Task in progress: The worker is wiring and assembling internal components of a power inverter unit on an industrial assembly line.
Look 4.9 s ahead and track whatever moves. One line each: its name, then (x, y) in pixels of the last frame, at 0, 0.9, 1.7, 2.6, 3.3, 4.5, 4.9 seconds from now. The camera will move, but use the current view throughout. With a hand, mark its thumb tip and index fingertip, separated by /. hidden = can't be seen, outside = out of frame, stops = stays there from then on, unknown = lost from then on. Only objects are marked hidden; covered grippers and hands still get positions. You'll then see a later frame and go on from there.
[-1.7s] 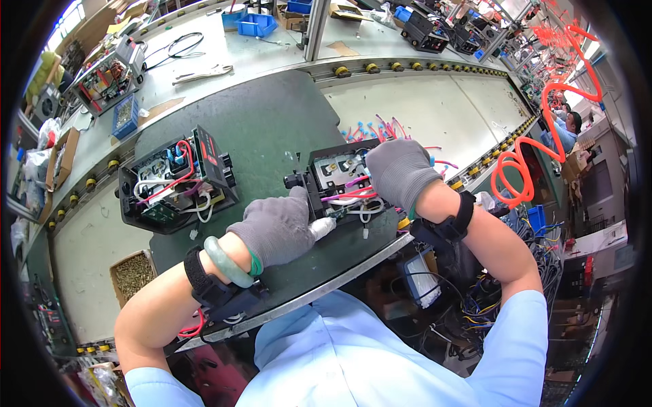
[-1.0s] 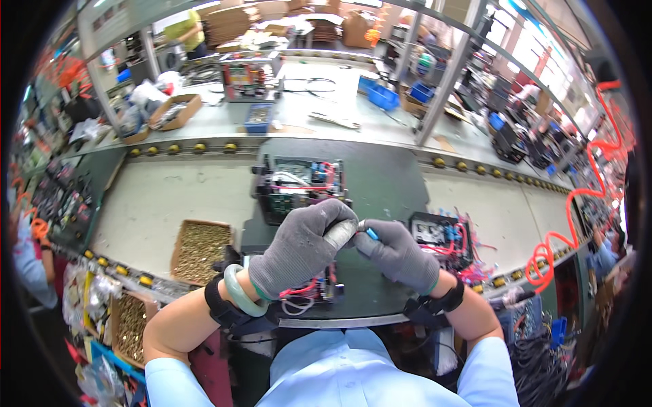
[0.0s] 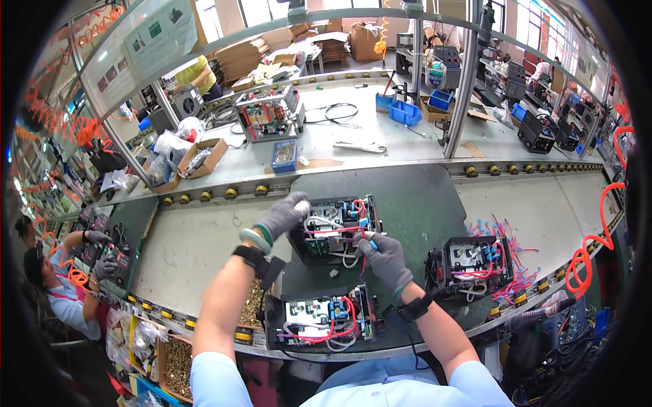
black open inverter unit: (336, 229) (362, 230) (359, 241) (356, 245) (361, 246) (357, 245) (357, 242)
red wire with blue connectors: (351, 239) (372, 235) (367, 236) (373, 226) (373, 227) (368, 222) (364, 223)
purple wire with blue connectors: (366, 259) (392, 246) (392, 270) (404, 269) (405, 265) (422, 244) (428, 245)
left hand: (309, 205)/(307, 199) (354, 254)/(354, 252) (351, 225)/(351, 221) (364, 208)/(357, 207) (372, 214)/(357, 210) (366, 216)/(355, 215) (358, 214)/(348, 207)
right hand: (361, 239)/(356, 241) (382, 239)/(380, 227) (381, 234)/(380, 235) (379, 229)/(377, 244) (377, 228)/(375, 241) (376, 235)/(372, 224) (378, 235)/(375, 225)

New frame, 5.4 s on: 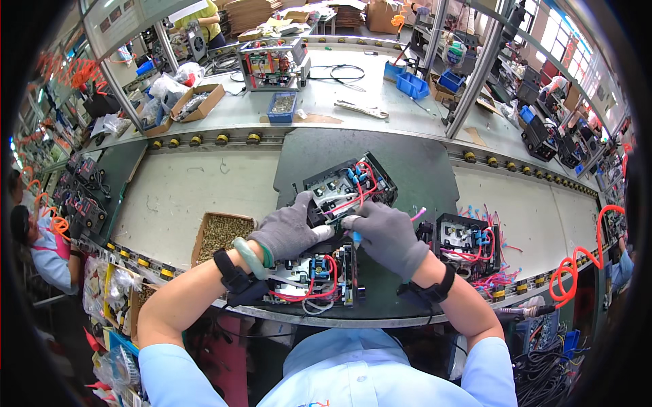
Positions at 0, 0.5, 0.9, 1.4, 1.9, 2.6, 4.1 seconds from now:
black open inverter unit: (348, 193) (335, 183) (336, 185) (339, 183) (334, 192) stops
red wire with blue connectors: (359, 192) hidden hidden hidden (337, 191) stops
purple wire with blue connectors: (416, 216) (372, 183) (369, 180) (359, 182) (498, 194) (519, 331) hidden
left hand: (331, 231)/(308, 200) (301, 214)/(278, 165) (304, 213)/(280, 173) (304, 211)/(279, 172) (280, 209)/(282, 179) (252, 298)/(272, 279) (355, 355)/(359, 338)
right hand: (360, 232)/(347, 222) (318, 197)/(317, 193) (321, 197)/(318, 195) (315, 196)/(314, 193) (505, 195)/(483, 175) (518, 337)/(520, 330) (467, 363)/(469, 357)

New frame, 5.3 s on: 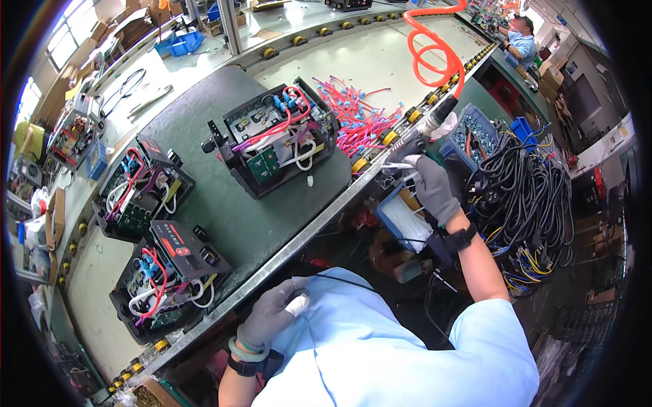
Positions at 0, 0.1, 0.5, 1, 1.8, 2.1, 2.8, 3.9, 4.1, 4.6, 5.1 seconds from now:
bunch of white zip ties: (403, 168) (402, 171) (450, 161) (388, 203) (244, 325) (248, 314) (229, 317) (257, 278) (252, 291) (218, 297) (212, 284)
white zip tie: hidden hidden hidden hidden hidden (222, 356) (209, 345) (214, 306) (207, 315) (206, 309) (208, 306)
left hand: (308, 303)/(308, 284) (309, 300)/(311, 281) (321, 286)/(319, 272) (317, 247)/(329, 223) (251, 330)/(233, 319) (202, 350)/(215, 326) (200, 336)/(216, 312) (212, 309)/(210, 312) (200, 313)/(209, 315) (199, 308)/(212, 315) (208, 308)/(203, 302)
right hand: (413, 169)/(407, 160) (410, 175)/(406, 168) (439, 158)/(440, 155) (343, 198)/(332, 193) (248, 343)/(249, 335) (252, 335)/(253, 338) (232, 338)/(246, 347) (250, 299)/(255, 304) (252, 299)/(256, 295) (219, 308)/(224, 309) (209, 307)/(207, 308)

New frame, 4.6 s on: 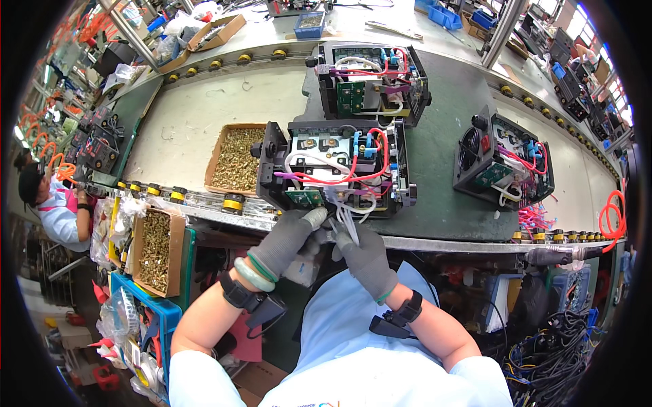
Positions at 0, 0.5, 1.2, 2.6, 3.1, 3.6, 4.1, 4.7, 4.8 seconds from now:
bunch of white zip ties: (348, 224) (368, 212) (358, 212) (333, 225) (380, 230) (412, 229) (387, 217) (400, 231) (416, 220)
white zip tie: (328, 223) (335, 223) (336, 217) (325, 230) (349, 233) (363, 239) (358, 209) (367, 225) (369, 218)
left hand: (327, 217)/(329, 232) (329, 224)/(329, 214) (326, 224)/(330, 217) (315, 245)/(328, 221) (320, 247)/(329, 212) (356, 192)/(373, 172) (357, 190)/(361, 179) (369, 202)/(372, 199) (370, 196)/(372, 194)
right hand: (342, 233)/(339, 237) (342, 225)/(335, 224) (335, 224)/(335, 231) (336, 232)/(343, 229) (372, 245)/(373, 233) (397, 242)/(390, 232) (363, 218)/(355, 219) (385, 233)/(376, 217) (390, 233)/(376, 217)

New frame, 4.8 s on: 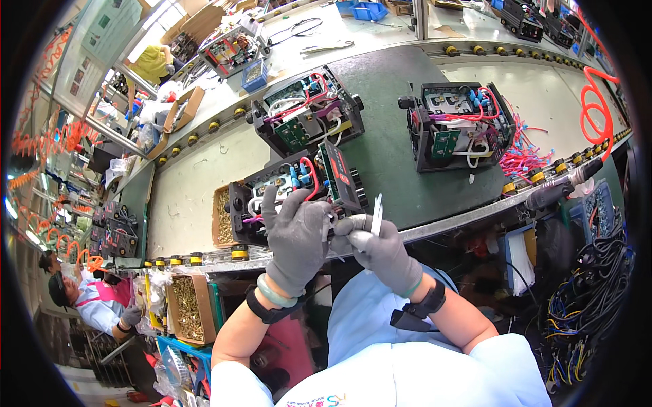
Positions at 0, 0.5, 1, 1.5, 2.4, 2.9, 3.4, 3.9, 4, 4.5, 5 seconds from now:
bunch of white zip ties: (377, 219) (369, 211) (368, 222) (416, 249) (328, 226) (330, 216) (339, 236) (298, 211) (309, 193) (299, 187) (259, 219)
white zip tie: (334, 232) (335, 224) (333, 249) (360, 238) (378, 223) stops
white zip tie: hidden hidden hidden hidden (303, 226) (303, 224) (304, 235) (308, 248) (308, 249) (302, 240) (285, 193)
left hand: (325, 214)/(326, 212) (324, 216)/(326, 209) (327, 220)/(330, 211) (332, 214)/(333, 205) (293, 214)/(291, 203) (291, 214)/(288, 204) (294, 206)/(289, 208) (296, 213)/(292, 206) (297, 212)/(292, 205) (294, 213)/(291, 205) (284, 225)/(281, 215)
right hand: (356, 239)/(339, 229) (338, 224)/(335, 230) (348, 225)/(342, 237) (383, 269)/(383, 276) (320, 236)/(313, 234) (311, 228)/(308, 233) (327, 249)/(317, 235) (310, 211)/(292, 197) (301, 214)/(292, 203) (301, 207)/(297, 188) (299, 213)/(295, 205)

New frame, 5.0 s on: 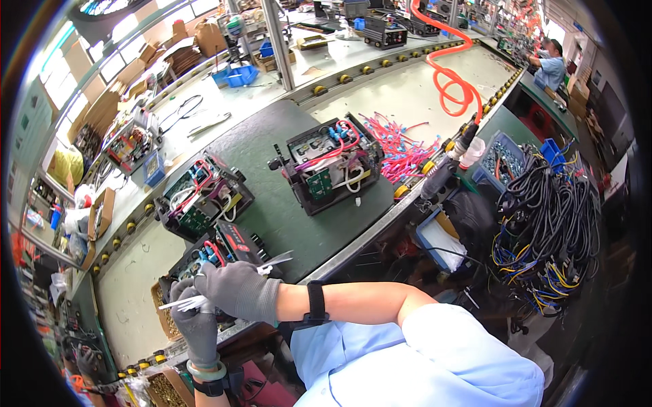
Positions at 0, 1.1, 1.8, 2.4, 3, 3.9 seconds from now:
bunch of white zip ties: (189, 302) (395, 197) (360, 199) (362, 186) (359, 187) (349, 205)
white zip tie: (200, 275) (225, 310) stops
white zip tie: hidden (367, 199) (344, 203) (342, 199) (343, 198) (343, 211)
left hand: (212, 301)/(206, 294) (356, 200)/(345, 209) (336, 202)/(343, 209) (337, 206)/(334, 201) (336, 205)/(334, 202) (337, 201)/(339, 206)
right hand: (218, 287)/(213, 282) (384, 205)/(381, 203) (352, 202)/(355, 207) (349, 202)/(343, 204) (346, 197)/(346, 206) (349, 218)/(348, 224)

